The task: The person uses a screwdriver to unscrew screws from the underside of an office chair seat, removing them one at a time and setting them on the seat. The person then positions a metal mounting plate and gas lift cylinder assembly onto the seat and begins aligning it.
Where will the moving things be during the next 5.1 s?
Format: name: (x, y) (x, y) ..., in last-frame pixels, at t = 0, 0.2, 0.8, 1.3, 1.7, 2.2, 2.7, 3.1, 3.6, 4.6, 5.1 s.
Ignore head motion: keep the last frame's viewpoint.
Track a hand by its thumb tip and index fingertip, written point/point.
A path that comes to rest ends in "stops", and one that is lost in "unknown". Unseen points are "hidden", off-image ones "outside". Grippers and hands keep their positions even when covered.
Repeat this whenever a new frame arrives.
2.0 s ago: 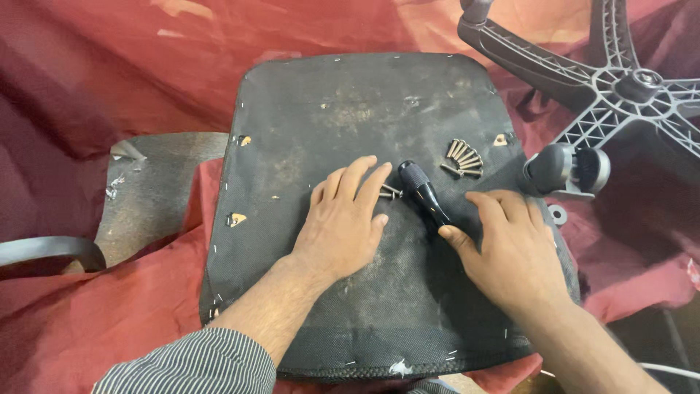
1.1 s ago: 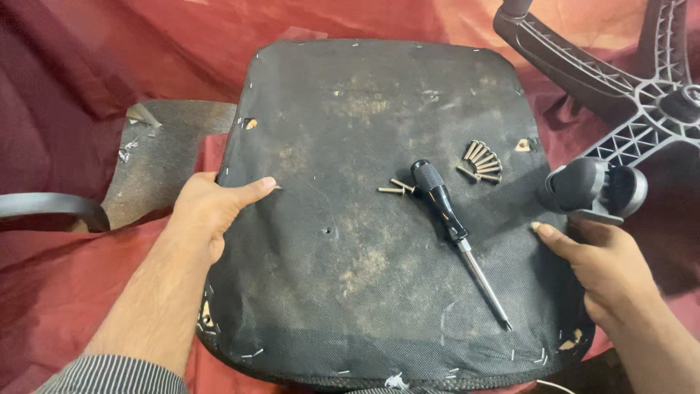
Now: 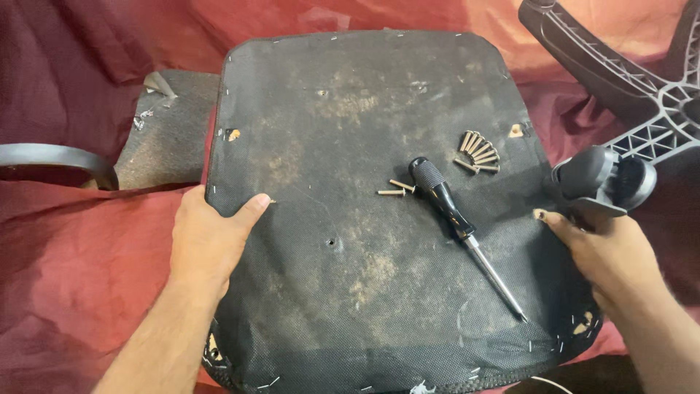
black office chair seat: (377, 202) (388, 194) stops
black-handled screwdriver: (462, 228) (462, 228) (474, 207) (430, 206) (350, 202) (301, 205) (312, 214) (280, 187) (277, 197) (267, 197) (279, 200)
bunch of metal screws: (478, 153) (478, 153) (478, 153) (478, 153) (478, 153) (478, 153) (440, 139) (320, 160) (303, 161) (300, 168) (307, 172)
left hand: (262, 204)/(238, 195) (305, 212)/(286, 160) (429, 209)/(430, 178) (358, 192)/(364, 183) (304, 172)/(304, 160) (276, 169)/(271, 150) (317, 197)/(316, 168) (285, 183)/(285, 153) (309, 184)/(285, 128) (315, 182)/(312, 142) (465, 190)/(454, 182)
right hand: (550, 220)/(553, 212) (528, 225)/(548, 210) (462, 220)/(477, 191) (415, 224)/(430, 183) (338, 226)/(346, 182) (344, 183)/(349, 156) (413, 159)/(430, 135) (318, 192)/(317, 159) (348, 170)/(341, 134) (370, 206)/(373, 182) (552, 217)/(548, 203)

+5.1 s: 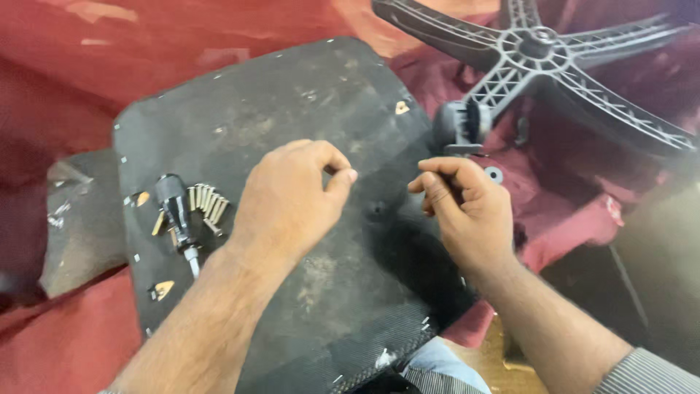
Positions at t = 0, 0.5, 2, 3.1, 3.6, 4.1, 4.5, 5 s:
chair base with gas lift cylinder and mounting plate: (529, 66) (529, 66) (520, 92) (529, 94) (521, 111) (542, 78) (525, 116) (470, 133)
left hand: (348, 178)/(338, 173) (564, 196)/(549, 186) (497, 127)/(479, 121) unknown
right hand: (427, 179)/(422, 168) (580, 168)/(575, 162) (668, 137)/(627, 129) (589, 157)/(553, 154) (568, 188)/(547, 157) (597, 170)/(566, 123) (559, 198)/(536, 145) (496, 219)/(470, 170)

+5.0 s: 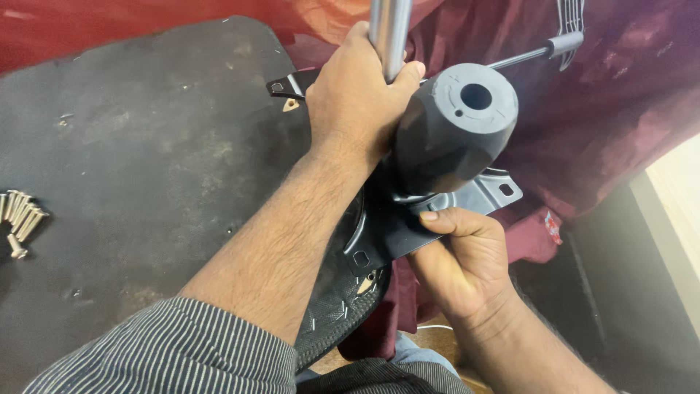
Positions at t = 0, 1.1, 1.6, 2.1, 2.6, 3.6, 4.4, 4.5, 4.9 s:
chair base with gas lift cylinder and mounting plate: (405, 120) (199, 130) (187, 128) (188, 130) (190, 126) (207, 128) (177, 124) (166, 125) (171, 122)
left hand: (419, 69)/(382, 48) (205, 81)/(185, 75) (192, 76)/(175, 62) (189, 74)/(177, 56) (190, 69)/(179, 58) (205, 77)/(187, 64) (128, 139)/(105, 106) (114, 188)/(112, 164) (113, 230)/(122, 217)
right hand: (426, 222)/(405, 164) (228, 230)/(211, 182) (198, 226)/(189, 180) (200, 221)/(199, 177) (217, 215)/(218, 206) (217, 245)/(208, 253) (251, 189)/(259, 145) (267, 182)/(263, 153) (299, 163)/(291, 152)

